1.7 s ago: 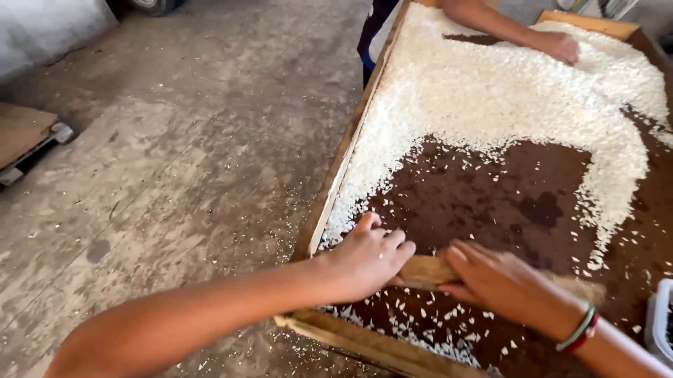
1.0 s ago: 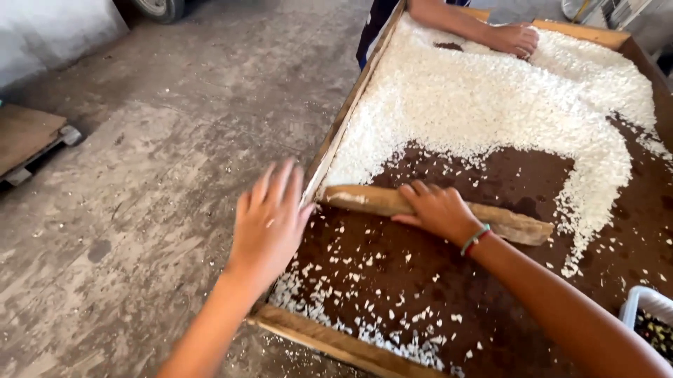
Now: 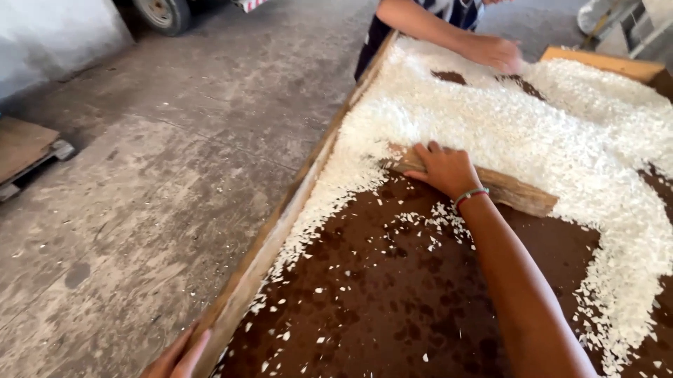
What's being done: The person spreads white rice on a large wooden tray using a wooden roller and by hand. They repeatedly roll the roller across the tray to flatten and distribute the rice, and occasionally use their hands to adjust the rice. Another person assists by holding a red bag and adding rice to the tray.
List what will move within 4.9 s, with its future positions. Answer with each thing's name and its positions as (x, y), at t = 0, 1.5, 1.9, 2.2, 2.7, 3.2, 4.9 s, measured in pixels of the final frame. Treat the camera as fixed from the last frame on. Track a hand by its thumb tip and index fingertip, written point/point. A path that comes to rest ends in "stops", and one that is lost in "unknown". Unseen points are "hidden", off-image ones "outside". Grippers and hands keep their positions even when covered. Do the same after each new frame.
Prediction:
wooden plank scraper: (471, 180) (524, 119) (439, 298) (404, 311) (428, 209) (454, 174) (451, 155)
left hand: (210, 356)/(202, 321) outside/(214, 339) outside/(217, 340) outside/(217, 347) outside/(238, 348) (242, 352)/(231, 333) (220, 337)/(229, 342)
right hand: (405, 175)/(423, 152) (485, 115)/(471, 114) (407, 310)/(382, 284) (367, 340)/(353, 294) (381, 217)/(387, 184) (394, 161)/(409, 140) (399, 144)/(413, 123)

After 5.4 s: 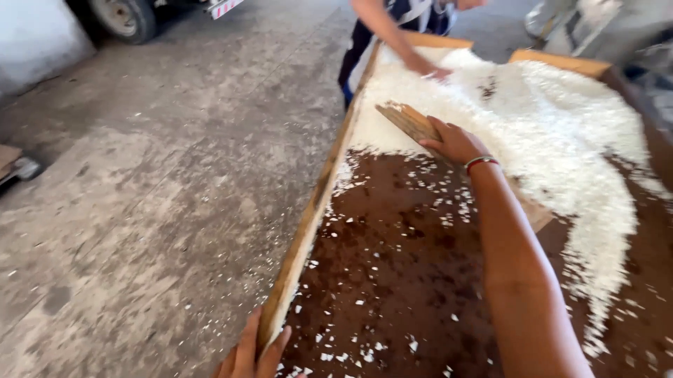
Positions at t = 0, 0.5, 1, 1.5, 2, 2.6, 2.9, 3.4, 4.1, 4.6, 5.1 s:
wooden plank scraper: (463, 163) (414, 223) outside (622, 360) (574, 284) (569, 220) (552, 181) (532, 139) (536, 111) (627, 154) (602, 204)
left hand: (296, 364)/(291, 330) (328, 371)/(350, 336) (580, 346)/(672, 276) (565, 369)/(558, 321) (495, 268)/(496, 249) (501, 232)/(495, 201) (491, 193)/(483, 170) (497, 137)/(486, 136) (501, 125)/(496, 113) (597, 162)/(586, 170) (549, 243)/(540, 214)
right hand: (418, 142)/(424, 119) (374, 232)/(370, 185) (586, 335)/(588, 296) outside outside (662, 238)/(654, 219) (638, 184)/(623, 177) (587, 144)/(583, 131) (585, 109)/(576, 104) (672, 153)/(666, 150) (672, 192)/(659, 174)

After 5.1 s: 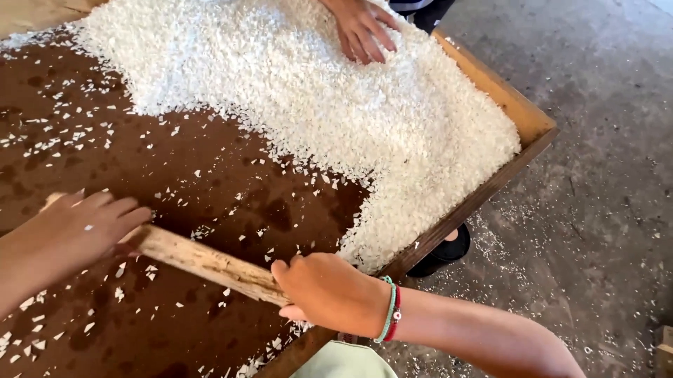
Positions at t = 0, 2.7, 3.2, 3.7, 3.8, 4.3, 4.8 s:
wooden plank scraper: (191, 257) (362, 131) (369, 97) (363, 103) (364, 99) (76, 301) (157, 276)
left hand: (99, 247)/(145, 217) (357, 134)/(328, 110) (357, 99)/(336, 69) (338, 104)/(333, 71) (331, 102)/(324, 70) outside/(32, 248) (106, 264)/(127, 241)

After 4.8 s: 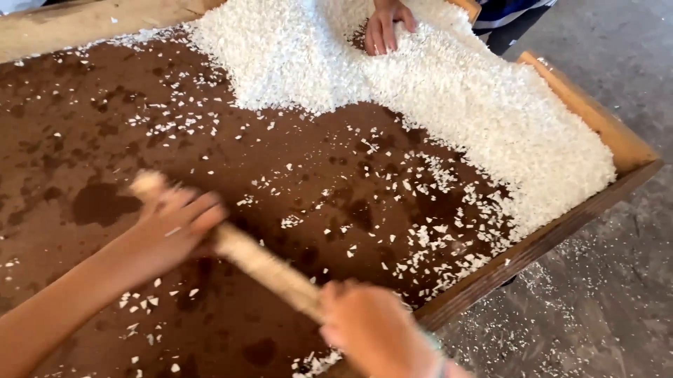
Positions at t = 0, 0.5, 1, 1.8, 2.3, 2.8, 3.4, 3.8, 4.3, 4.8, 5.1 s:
wooden plank scraper: (247, 255) (431, 154) (458, 136) (180, 110) (225, 82) (265, 66) (339, 56) (355, 53) (238, 66) (277, 60) (299, 55)
left hand: (200, 238)/(220, 220) (401, 150)/(404, 118) (417, 133)/(420, 99) (181, 87)/(149, 82) (226, 53)/(193, 30) (264, 50)/(242, 35) (342, 38)/(323, 23) (356, 39)/(337, 22) (244, 49)/(218, 23) (278, 47)/(254, 34) (300, 38)/(277, 22)
right hand: (328, 326)/(333, 307) (492, 215)/(501, 209) (514, 187)/(525, 163) (221, 157)/(202, 111) (256, 116)/(236, 94) (295, 104)/(277, 73) (357, 99)/(346, 67) (375, 105)/(364, 68) (271, 113)/(262, 79) (304, 98)/(294, 67) (320, 93)/(312, 65)

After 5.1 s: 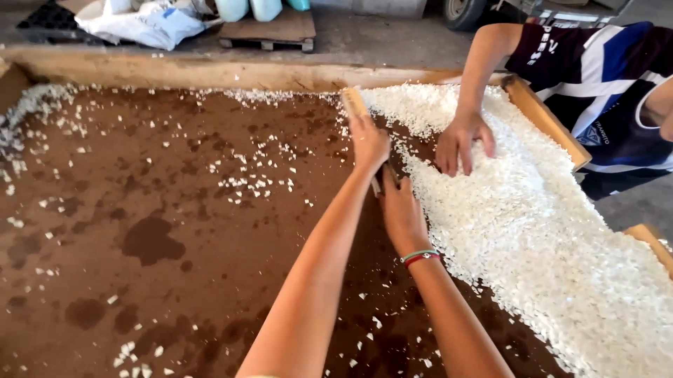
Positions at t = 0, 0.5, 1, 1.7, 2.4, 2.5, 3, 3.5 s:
wooden plank scraper: (373, 149) (404, 146) (441, 147) (408, 219) (478, 202) (482, 201) (499, 198) (502, 194)
left hand: (379, 133)/(362, 113) (411, 129)/(402, 114) (448, 132)/(439, 114) (416, 203)/(396, 170) (479, 190)/(461, 162) (485, 189)/(466, 162) (507, 184)/(482, 156) (514, 184)/(492, 160)
right hand: (381, 193)/(382, 164) (409, 193)/(414, 164) (443, 197)/(447, 162) (415, 298)/(420, 253) (493, 257)/(501, 231) (497, 257)/(505, 231) (520, 259)/(525, 228) (515, 262)/(515, 229)

